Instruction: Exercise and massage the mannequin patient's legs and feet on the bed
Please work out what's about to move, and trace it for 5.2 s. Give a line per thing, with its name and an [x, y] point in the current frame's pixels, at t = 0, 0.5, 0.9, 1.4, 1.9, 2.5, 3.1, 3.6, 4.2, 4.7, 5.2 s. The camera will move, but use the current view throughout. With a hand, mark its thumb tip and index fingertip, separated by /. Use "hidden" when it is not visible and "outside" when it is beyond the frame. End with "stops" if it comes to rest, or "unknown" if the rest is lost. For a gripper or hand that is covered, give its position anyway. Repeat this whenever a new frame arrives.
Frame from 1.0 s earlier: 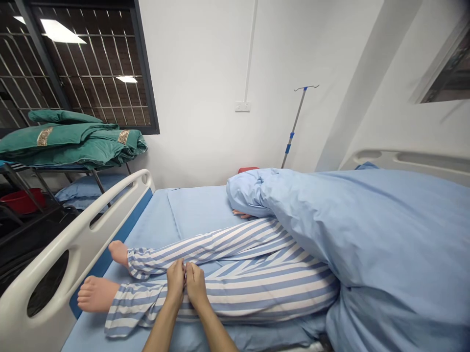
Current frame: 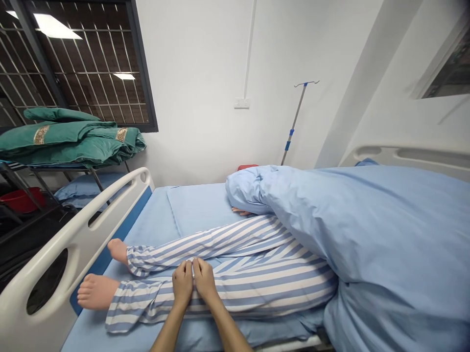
left hand: [190, 261]/[191, 272] [206, 251]/[202, 265] [202, 257]/[202, 269] [198, 256]/[202, 268] [220, 246]/[218, 261] [212, 261]/[214, 273] [226, 251]/[226, 264] [225, 260]/[228, 270] [230, 263]/[232, 270] [245, 248]/[244, 260] [237, 255]/[242, 263]
right hand: [195, 257]/[192, 271] [208, 254]/[201, 264] [206, 253]/[203, 265] [206, 258]/[203, 270] [209, 256]/[205, 264] [216, 249]/[216, 262] [229, 254]/[221, 264] [232, 251]/[230, 263] [237, 256]/[233, 269] [251, 252]/[238, 261] [242, 249]/[238, 263]

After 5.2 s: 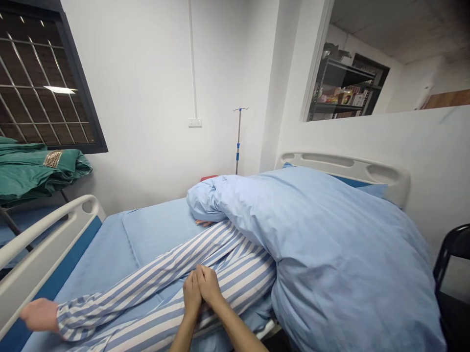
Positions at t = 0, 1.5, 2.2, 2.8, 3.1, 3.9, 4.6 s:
left hand: [195, 270]/[201, 276] [207, 263]/[212, 271] [214, 250]/[213, 264] [214, 256]/[219, 270] [219, 253]/[220, 269] [222, 259]/[229, 270] [233, 244]/[233, 259]
right hand: [198, 262]/[196, 278] [209, 254]/[208, 269] [220, 256]/[213, 267] [218, 256]/[215, 270] [224, 256]/[223, 270] [224, 253]/[225, 267] [237, 251]/[231, 262]

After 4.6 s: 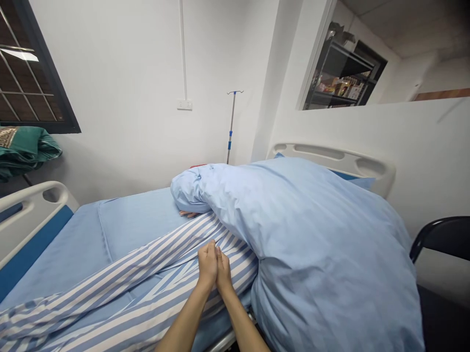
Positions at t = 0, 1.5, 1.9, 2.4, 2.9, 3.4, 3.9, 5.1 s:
left hand: [212, 242]/[211, 258] [215, 245]/[219, 260] [216, 246]/[221, 260] [222, 243]/[228, 255] [223, 245]/[230, 259] [222, 246]/[231, 256] [182, 271]/[187, 284] [47, 345]/[54, 345]
right hand: [217, 248]/[209, 260] [222, 246]/[220, 259] [220, 237]/[222, 251] [225, 242]/[221, 252] [227, 241]/[225, 253] [226, 238]/[227, 249] [225, 245]/[226, 252] [204, 254]/[209, 262]

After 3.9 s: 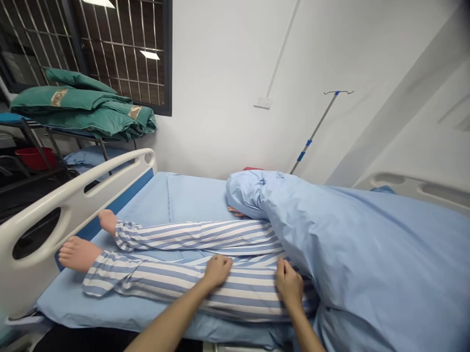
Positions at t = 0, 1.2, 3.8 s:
left hand: [229, 260]/[230, 274] [137, 253]/[138, 255] [127, 255]/[135, 248]
right hand: [279, 261]/[275, 268] [250, 256]/[254, 267] [130, 241]/[128, 253]

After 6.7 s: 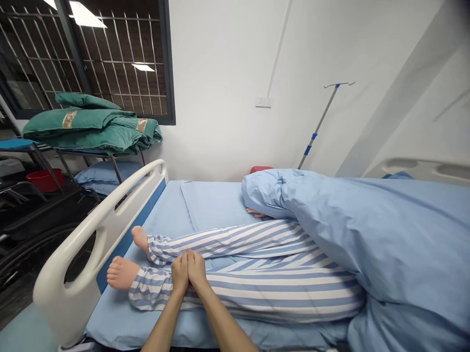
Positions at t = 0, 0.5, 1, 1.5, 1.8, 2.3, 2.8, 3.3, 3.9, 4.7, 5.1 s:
left hand: [185, 250]/[190, 260] [191, 250]/[194, 261] [201, 240]/[198, 255] [200, 250]/[204, 259] [204, 253]/[204, 263] [212, 253]/[214, 261] [212, 255]/[214, 265] [220, 241]/[218, 252] [222, 251]/[225, 262] [234, 239]/[231, 255] [234, 250]/[236, 261]
right hand: [190, 247]/[185, 259] [194, 253]/[187, 264] [205, 246]/[194, 258] [201, 245]/[197, 258] [208, 253]/[203, 265] [215, 249]/[209, 260] [215, 248]/[213, 262] [225, 250]/[217, 260] [227, 245]/[224, 258] [239, 252]/[229, 260] [237, 250]/[229, 260]

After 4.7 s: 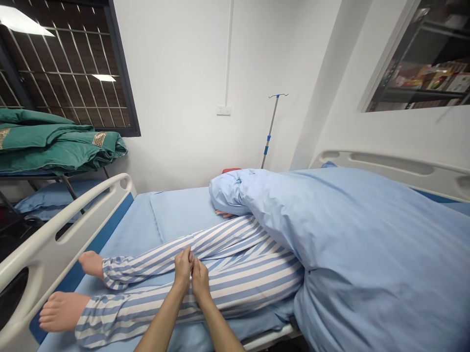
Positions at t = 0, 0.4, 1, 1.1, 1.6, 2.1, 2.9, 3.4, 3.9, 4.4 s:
left hand: [190, 246]/[189, 262] [192, 257]/[196, 267] [200, 257]/[203, 268] [205, 251]/[205, 265] [204, 259]/[208, 268] [207, 262]/[212, 269] [213, 256]/[218, 267] [214, 257]/[220, 265] [222, 248]/[223, 263] [222, 256]/[228, 266]
right hand: [197, 258]/[189, 268] [194, 256]/[189, 268] [197, 261]/[199, 255] [200, 260]/[201, 254] [203, 258]/[202, 253] [210, 259]/[207, 271] [216, 255]/[214, 266] [217, 257]/[215, 269] [226, 253]/[222, 264] [223, 250]/[224, 264]

